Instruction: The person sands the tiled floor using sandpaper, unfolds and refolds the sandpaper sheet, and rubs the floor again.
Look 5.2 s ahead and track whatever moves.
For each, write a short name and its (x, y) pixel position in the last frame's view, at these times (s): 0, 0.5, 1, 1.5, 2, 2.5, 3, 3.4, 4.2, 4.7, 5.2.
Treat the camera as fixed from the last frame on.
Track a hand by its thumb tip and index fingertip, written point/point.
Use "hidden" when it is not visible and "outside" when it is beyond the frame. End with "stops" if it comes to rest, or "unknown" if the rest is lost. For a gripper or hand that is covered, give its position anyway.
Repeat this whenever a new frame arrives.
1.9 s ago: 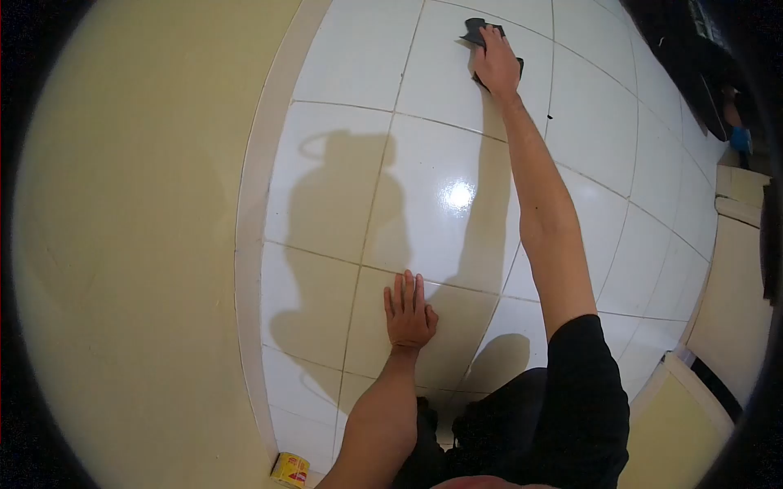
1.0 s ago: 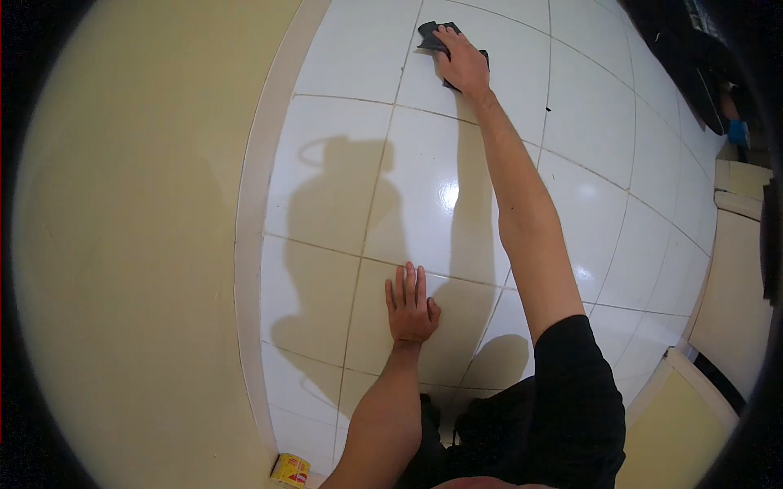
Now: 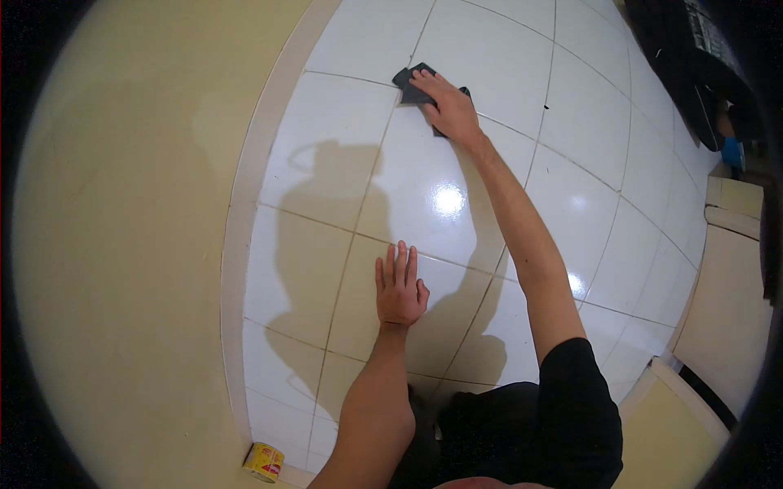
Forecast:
dark gray sandpaper sheet: (427, 94) (457, 214) (555, 150) (544, 83) (478, 45) (435, 41) (421, 51) (401, 80) (469, 228) (568, 177) (550, 118)
right hand: (425, 104)/(413, 79) (462, 231)/(447, 200) (552, 157)/(564, 134) (534, 80)/(547, 70) (464, 49)/(476, 30) (423, 46)/(428, 26) (419, 59)/(413, 35) (403, 91)/(388, 70) (474, 247)/(463, 215) (565, 182)/(582, 166) (551, 125)/(551, 98)

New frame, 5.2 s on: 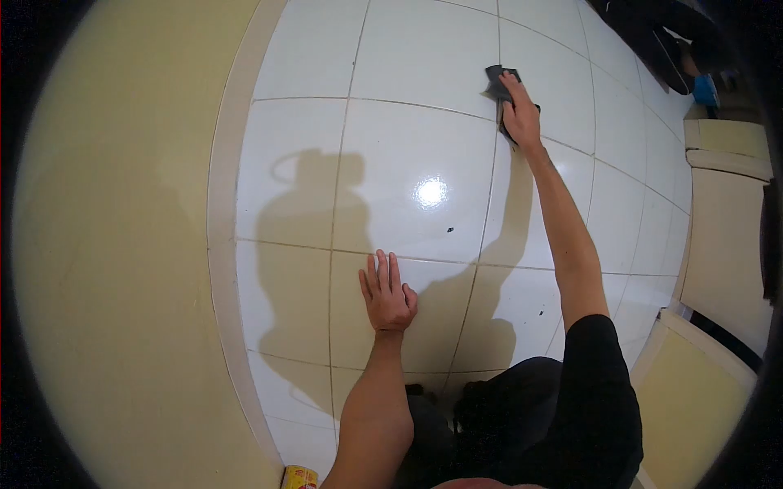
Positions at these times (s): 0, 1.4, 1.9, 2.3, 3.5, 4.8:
right hand: (508, 103)/(503, 75) (504, 99)/(507, 91) (499, 97)/(498, 88) (498, 102)/(496, 91) stops

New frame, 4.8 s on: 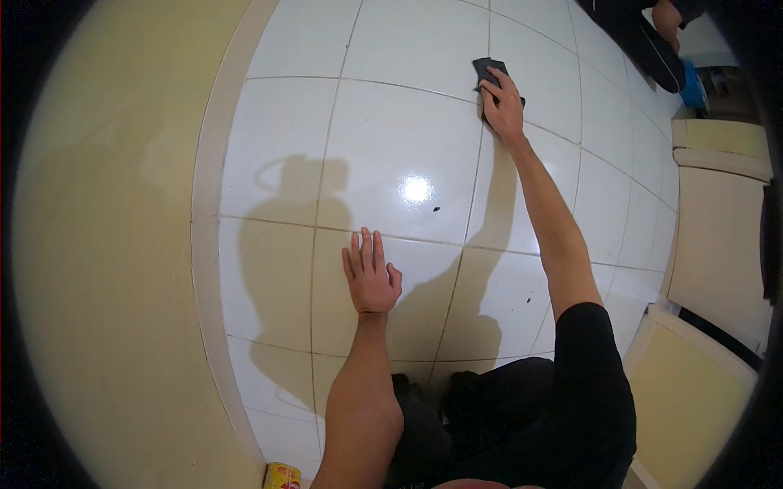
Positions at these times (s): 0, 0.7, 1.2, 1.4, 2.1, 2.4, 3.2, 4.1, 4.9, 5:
dark gray sandpaper sheet: (494, 83) (468, 134) (553, 199) (568, 163) (510, 80) (498, 117) (543, 204) (536, 159) (530, 160) (530, 147)
right hand: (484, 88)/(481, 79) (468, 149)/(465, 116) (553, 198)/(563, 183) (568, 165)/(580, 152) (512, 81)/(508, 60) (503, 127)/(491, 100) (544, 209)/(559, 193) (532, 169)/(534, 141) (523, 163)/(538, 146) (524, 149)/(538, 134)

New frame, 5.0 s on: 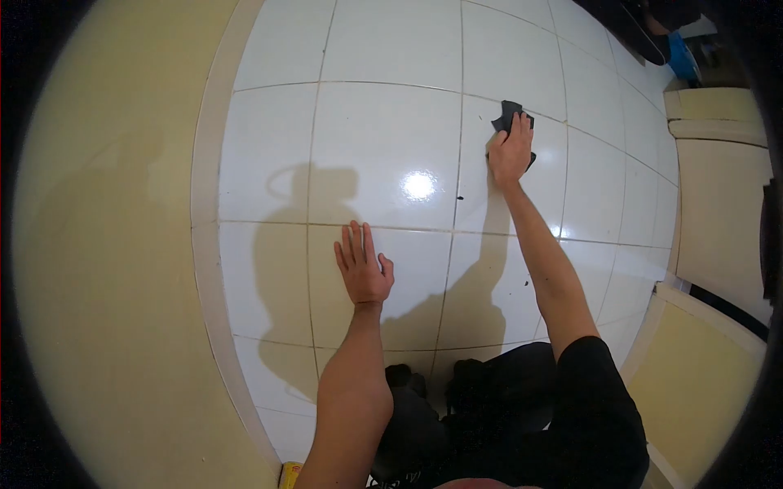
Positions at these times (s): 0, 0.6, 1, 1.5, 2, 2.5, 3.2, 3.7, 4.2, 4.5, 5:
dark gray sandpaper sheet: (511, 128) (420, 39) (335, 29) (280, 38) (265, 62) (260, 101) (338, 177) (434, 280) (563, 297) (581, 269) (558, 143)
right hand: (505, 131)/(519, 115) (406, 40)/(418, 25) (319, 33)/(326, 15) (266, 40)/(264, 26) (257, 65)/(245, 59) (258, 106)/(240, 106) (343, 187)/(317, 179) (438, 287)/(420, 279) (569, 302)/(576, 279) (583, 271)/(594, 254) (556, 141)/(565, 123)

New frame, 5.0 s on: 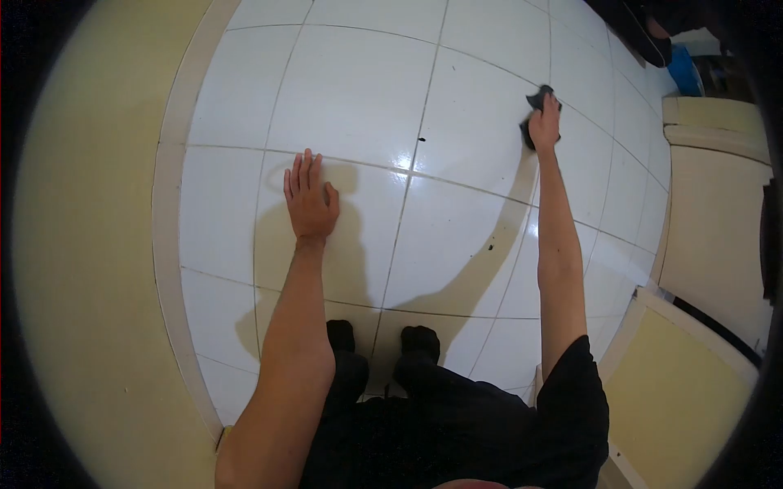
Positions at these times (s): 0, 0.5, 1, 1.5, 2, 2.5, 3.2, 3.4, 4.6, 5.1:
dark gray sandpaper sheet: (538, 112) (443, 98) (415, 205) (468, 243) (540, 263) (553, 220) (495, 103) (457, 115) (524, 265) (535, 228)
right hand: (536, 110)/(547, 93) (449, 103)/(432, 80) (425, 216)/(403, 196) (478, 240)/(462, 214) (543, 266)/(553, 245) (553, 224)/(565, 206) (490, 103)/(495, 81) (456, 121)/(451, 98) (535, 264)/(541, 242) (535, 229)/(549, 211)

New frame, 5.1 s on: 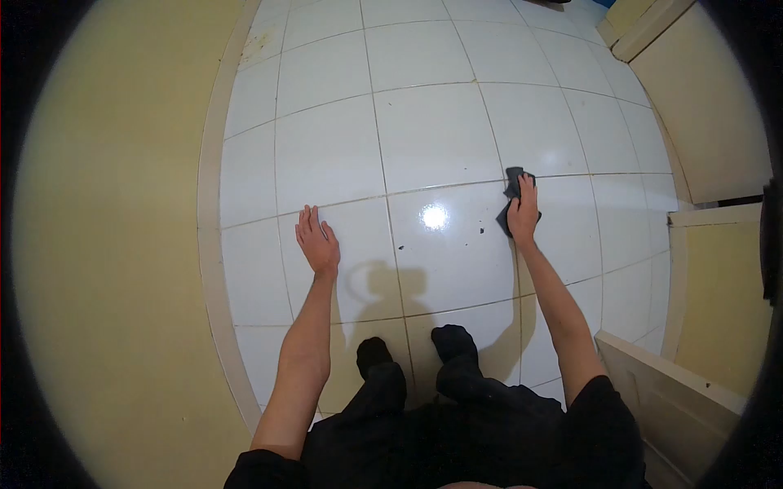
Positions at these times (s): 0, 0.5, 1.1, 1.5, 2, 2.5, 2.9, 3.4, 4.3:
dark gray sandpaper sheet: (516, 198) (490, 142) (411, 137) (402, 172) (418, 222) (528, 250) (530, 235) (511, 169) (414, 179)
right hand: (517, 199)/(521, 177) (488, 140)/(489, 120) (408, 138)/(399, 122) (402, 178)/(389, 160) (420, 218)/(400, 208) (536, 251)/(535, 230) (530, 238)/(534, 215) (506, 169)/(511, 149) (413, 187)/(401, 166)

